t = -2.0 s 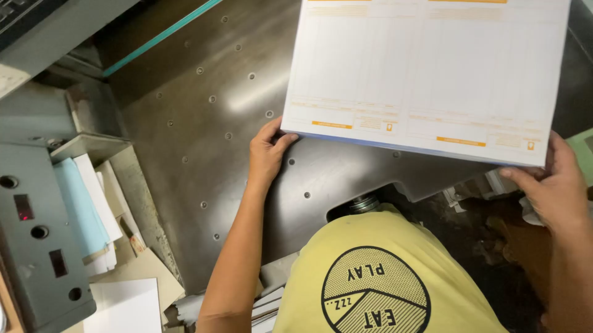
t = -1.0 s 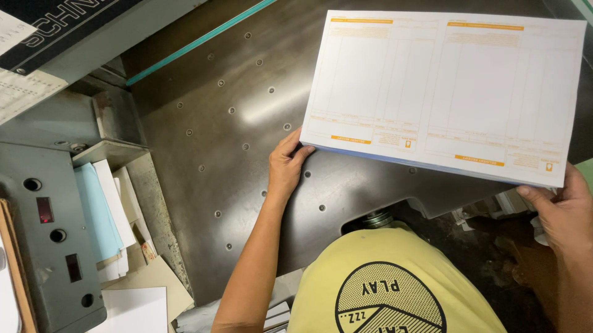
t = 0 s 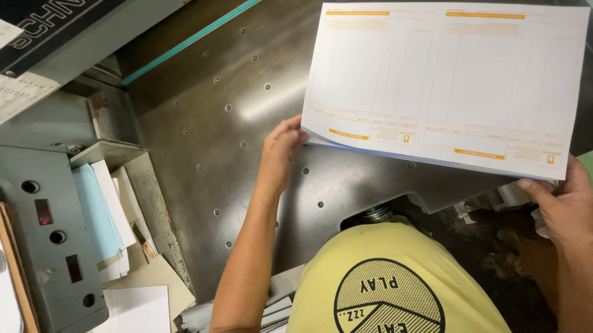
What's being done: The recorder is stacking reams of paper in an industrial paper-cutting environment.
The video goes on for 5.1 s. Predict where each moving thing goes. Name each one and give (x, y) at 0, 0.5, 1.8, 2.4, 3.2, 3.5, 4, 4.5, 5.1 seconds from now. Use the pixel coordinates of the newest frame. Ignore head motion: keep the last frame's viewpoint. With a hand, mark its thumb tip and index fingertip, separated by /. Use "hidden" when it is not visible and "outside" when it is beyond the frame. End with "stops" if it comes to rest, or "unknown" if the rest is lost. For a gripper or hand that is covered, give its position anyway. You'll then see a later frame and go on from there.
stack of white and orange delivery receipt forms: (439, 89) (439, 87) (439, 83) (444, 83) (435, 81) (439, 80) (440, 79) (449, 77) (458, 24)
left hand: (300, 136)/(308, 113) (292, 92)/(315, 100) (312, 117)/(304, 103) (312, 157)/(306, 131) (311, 154)/(308, 127) (313, 150)/(307, 126) (296, 119)/(306, 119) (291, 79)/(314, 106) (336, 70)/(336, 78)
right hand: (522, 180)/(542, 155) (519, 180)/(543, 153) (518, 177)/(530, 168) (524, 177)/(537, 166) (516, 172)/(530, 164) (519, 173)/(532, 163) (520, 172)/(537, 163) (530, 175)/(568, 145) (363, 116)/(370, 115)

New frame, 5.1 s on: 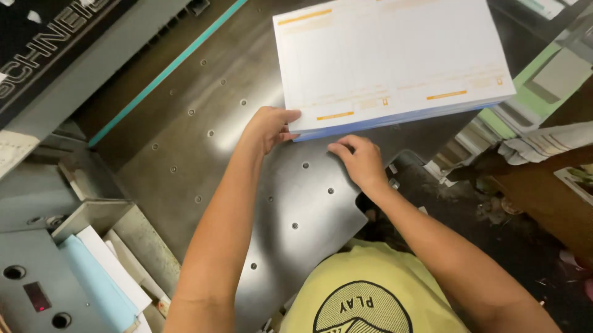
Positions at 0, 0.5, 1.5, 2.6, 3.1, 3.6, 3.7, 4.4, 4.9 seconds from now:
stack of white and orange delivery receipt forms: (391, 57) (384, 46) (381, 46) (372, 69) (325, 75) (299, 104) (297, 123) (281, 189) (216, 172)
left hand: (298, 109)/(298, 115) (297, 104)/(297, 111) (286, 101)/(293, 110) (288, 148)/(280, 131) (280, 141)/(269, 132) (308, 248)/(303, 228) (301, 255)/(294, 236) (305, 307)/(284, 296) (207, 252)/(191, 255)
right hand: (332, 145)/(337, 143) (319, 125)/(332, 131) (324, 136)/(332, 136) (468, 115)/(481, 101) (430, 158)/(425, 144) (425, 117)/(398, 123) (412, 157)/(384, 163) (363, 105)/(344, 97) (305, 129)/(296, 104)

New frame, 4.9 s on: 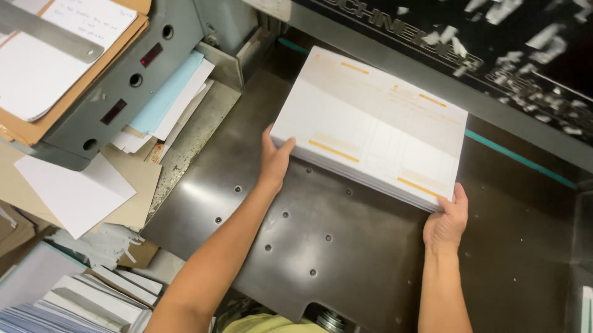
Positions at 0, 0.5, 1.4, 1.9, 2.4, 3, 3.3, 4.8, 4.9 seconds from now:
stack of white and orange delivery receipt forms: (372, 128) (368, 122) (341, 98) (343, 98) (337, 106) (339, 109) (334, 107) (360, 113) (359, 109)
left hand: (292, 140)/(276, 124) (301, 95)/(288, 85) (340, 98)/(307, 107) (305, 107)/(284, 100) (311, 116)/(298, 125) (312, 118)/(300, 128) (311, 118)/(299, 128) (332, 81)/(330, 71) (331, 75)/(328, 65)
right hand: (441, 199)/(454, 182) (418, 177)/(432, 162) (401, 143)/(400, 138) (386, 169)/(409, 163) (418, 151)/(392, 171) (425, 156)/(396, 173) (411, 144)/(390, 162) (395, 113)/(417, 120) (426, 130)/(440, 141)

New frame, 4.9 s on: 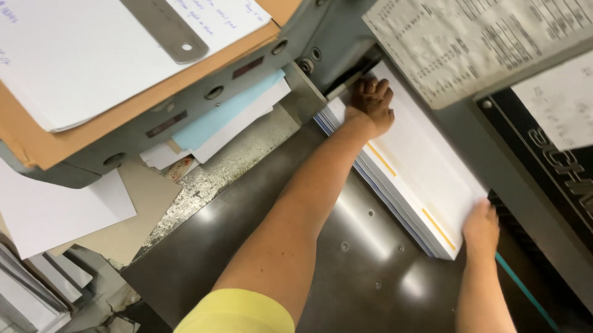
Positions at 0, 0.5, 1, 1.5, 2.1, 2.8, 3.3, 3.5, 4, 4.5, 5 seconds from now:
stack of white and orange delivery receipt forms: (410, 155) (394, 137) (396, 139) (397, 140) (395, 145) (425, 185) (448, 199) (495, 205) (490, 182) (493, 245) (501, 243)
left hand: (390, 113)/(384, 95) (388, 130)/(377, 104) (303, 232)/(297, 213) (304, 226)/(297, 216) (314, 117)/(299, 108) (324, 186)/(307, 173) (370, 245)/(353, 237) (417, 261)/(406, 255) (419, 134)/(406, 154) (444, 182)/(440, 190) (469, 116)/(444, 142)
right hand: (486, 199)/(490, 205) (464, 196)/(434, 203) (471, 199)/(449, 199) (460, 206)/(444, 204) (448, 205)/(445, 204) (472, 250)/(466, 235) (532, 260)/(518, 253) (503, 271)/(495, 259) (472, 312)/(466, 297) outside/(472, 324) outside/(486, 312)

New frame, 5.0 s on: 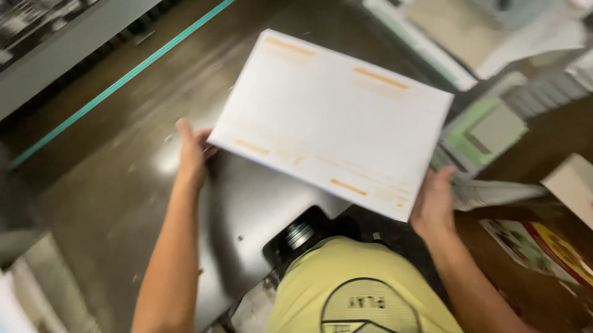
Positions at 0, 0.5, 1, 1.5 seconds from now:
stack of white and orange delivery receipt forms: (332, 120) (325, 146) (320, 146) (308, 151)
left hand: (180, 123)/(219, 130) (315, 63)/(333, 94) (325, 89)/(336, 117) (177, 122)/(215, 141)
right hand: (455, 165)/(405, 157) (380, 147)/(346, 155) (376, 139)/(342, 148) (441, 103)/(405, 127)

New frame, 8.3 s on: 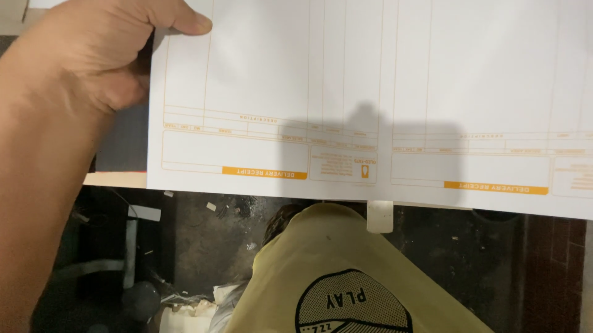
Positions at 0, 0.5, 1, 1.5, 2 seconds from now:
stack of white and orange delivery receipt forms: (385, 60) (381, 68) (375, 57) (365, 24) (371, 12)
left hand: (199, 18)/(202, 4) (199, 24)/(200, 15) (199, 12)/(191, 19) outside/(182, 4) outside

